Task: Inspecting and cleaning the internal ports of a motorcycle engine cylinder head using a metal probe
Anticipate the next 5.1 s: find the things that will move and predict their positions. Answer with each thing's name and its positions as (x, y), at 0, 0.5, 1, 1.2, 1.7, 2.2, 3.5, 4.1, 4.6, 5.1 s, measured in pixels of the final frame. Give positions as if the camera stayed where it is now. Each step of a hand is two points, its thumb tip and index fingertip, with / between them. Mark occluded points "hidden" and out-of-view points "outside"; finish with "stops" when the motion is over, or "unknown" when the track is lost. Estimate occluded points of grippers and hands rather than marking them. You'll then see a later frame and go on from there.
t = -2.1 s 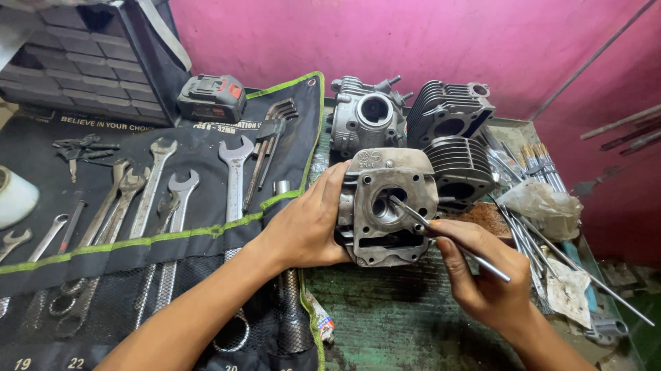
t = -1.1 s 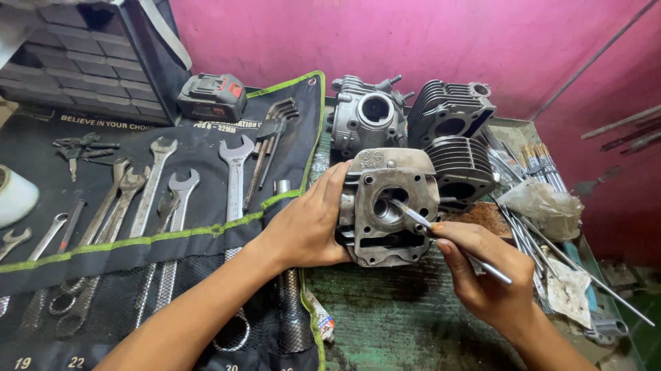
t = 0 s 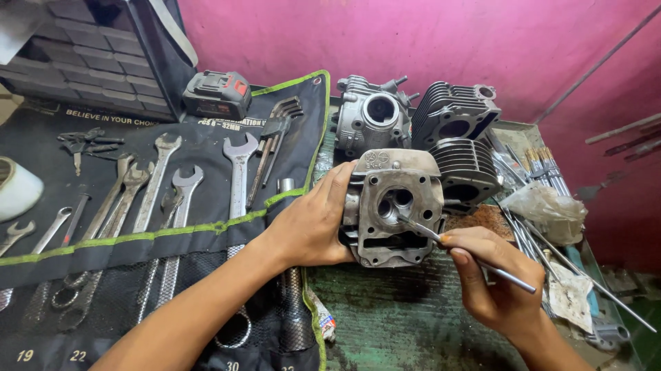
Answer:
thin metal probe brush: (466, 255) (454, 244) (465, 258) (454, 243) (462, 250) (460, 245) (457, 252) stops
right hand: (457, 254)/(447, 243) (449, 250)/(439, 234) (456, 258)/(449, 246) (445, 248)/(438, 231) (454, 251)/(446, 239) (452, 250)/(445, 233) (448, 257)/(441, 239) (443, 256)/(432, 242) (449, 256)/(439, 237) (449, 256)/(439, 237)

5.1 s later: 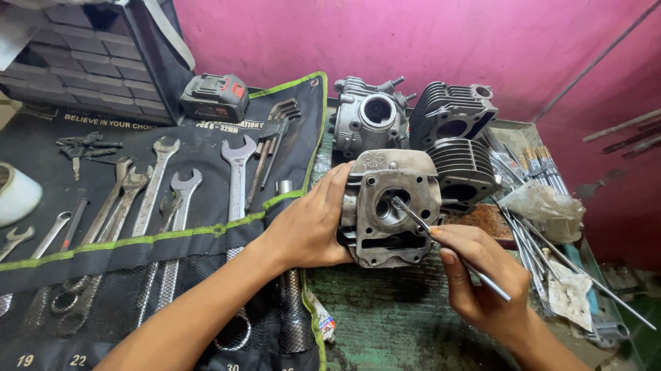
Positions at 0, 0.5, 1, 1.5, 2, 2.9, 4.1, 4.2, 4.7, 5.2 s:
thin metal probe brush: (452, 249) (458, 253) (451, 245) (453, 246) (448, 246) (452, 246) (465, 256) (462, 251) (458, 255) (453, 259)

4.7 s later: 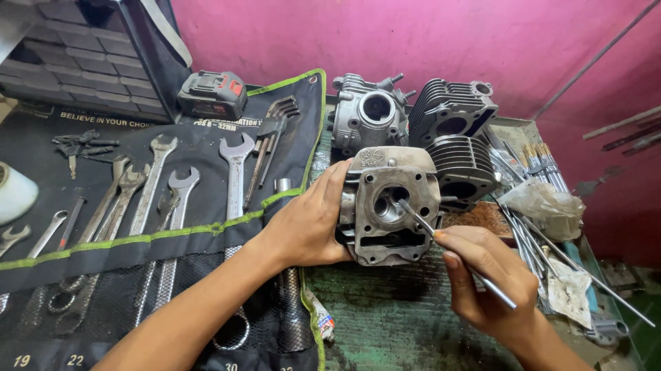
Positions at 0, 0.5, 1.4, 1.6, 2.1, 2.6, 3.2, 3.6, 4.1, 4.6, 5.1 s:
thin metal probe brush: (458, 254) (452, 258) (467, 255) (462, 251) (462, 253) (454, 265) (446, 256) (442, 263) (440, 253) (448, 267) (436, 262)
right hand: (449, 257)/(439, 237) (442, 259)/(431, 243) (460, 256)/(448, 238) (455, 252)/(444, 234) (455, 255)/(445, 236) (440, 266)/(430, 246) (439, 260)/(427, 242) (435, 269)/(419, 251) (433, 260)/(424, 239) (439, 272)/(426, 253) (430, 271)/(416, 247)

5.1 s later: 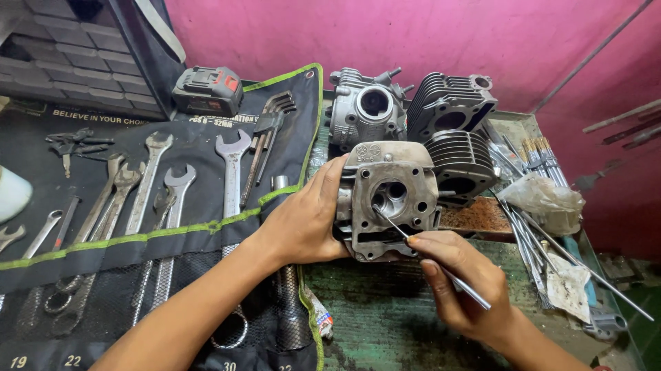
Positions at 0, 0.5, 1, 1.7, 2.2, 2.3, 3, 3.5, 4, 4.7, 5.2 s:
thin metal probe brush: (434, 259) (439, 258) (448, 246) (430, 256) (441, 253) (437, 258) (438, 244) (437, 246) (449, 259) (447, 265) (438, 251)
right hand: (428, 267)/(413, 244) (432, 264)/(419, 245) (440, 253)/(432, 232) (423, 262)/(411, 240) (436, 259)/(423, 239) (430, 266)/(419, 243) (433, 252)/(422, 231) (429, 254)/(420, 233) (440, 261)/(427, 243) (436, 267)/(424, 249) (432, 258)/(421, 239)

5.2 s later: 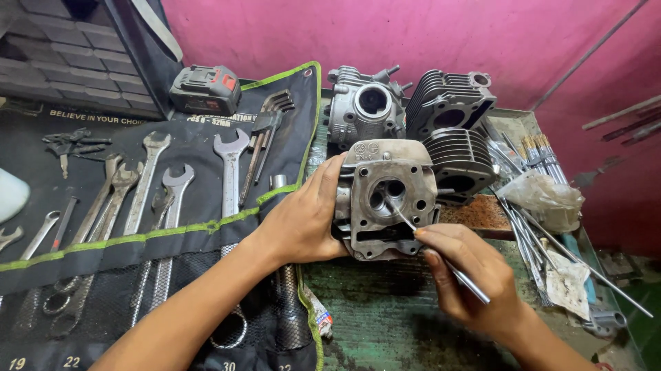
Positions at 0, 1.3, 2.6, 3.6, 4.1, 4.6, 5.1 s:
thin metal probe brush: (437, 249) (458, 255) (456, 252) (469, 263) (482, 273) (471, 261) (473, 264)
right hand: (431, 256)/(420, 237) (446, 255)/(438, 236) (446, 251)/(439, 232) (456, 257)/(448, 243) (467, 259)/(457, 258) (460, 254)/(453, 243) (456, 250)/(457, 256)

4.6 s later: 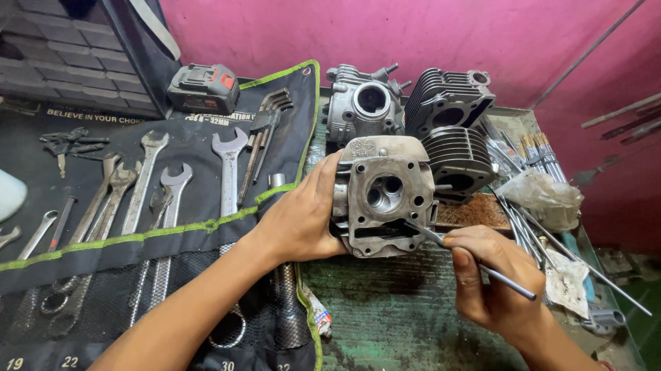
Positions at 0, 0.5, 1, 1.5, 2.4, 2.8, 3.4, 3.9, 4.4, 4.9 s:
thin metal probe brush: (470, 260) (471, 263) (480, 268) (478, 257) (482, 257) (491, 264) (485, 263) (489, 253) (496, 266) (488, 253)
right hand: (458, 253)/(451, 242) (454, 248)/(455, 255) (463, 252)/(462, 259) (460, 244)/(457, 246) (464, 245)/(458, 240) (465, 247)/(463, 253) (466, 246)/(467, 254) (474, 241)/(466, 236) (483, 248)/(476, 249) (470, 241)/(465, 237)

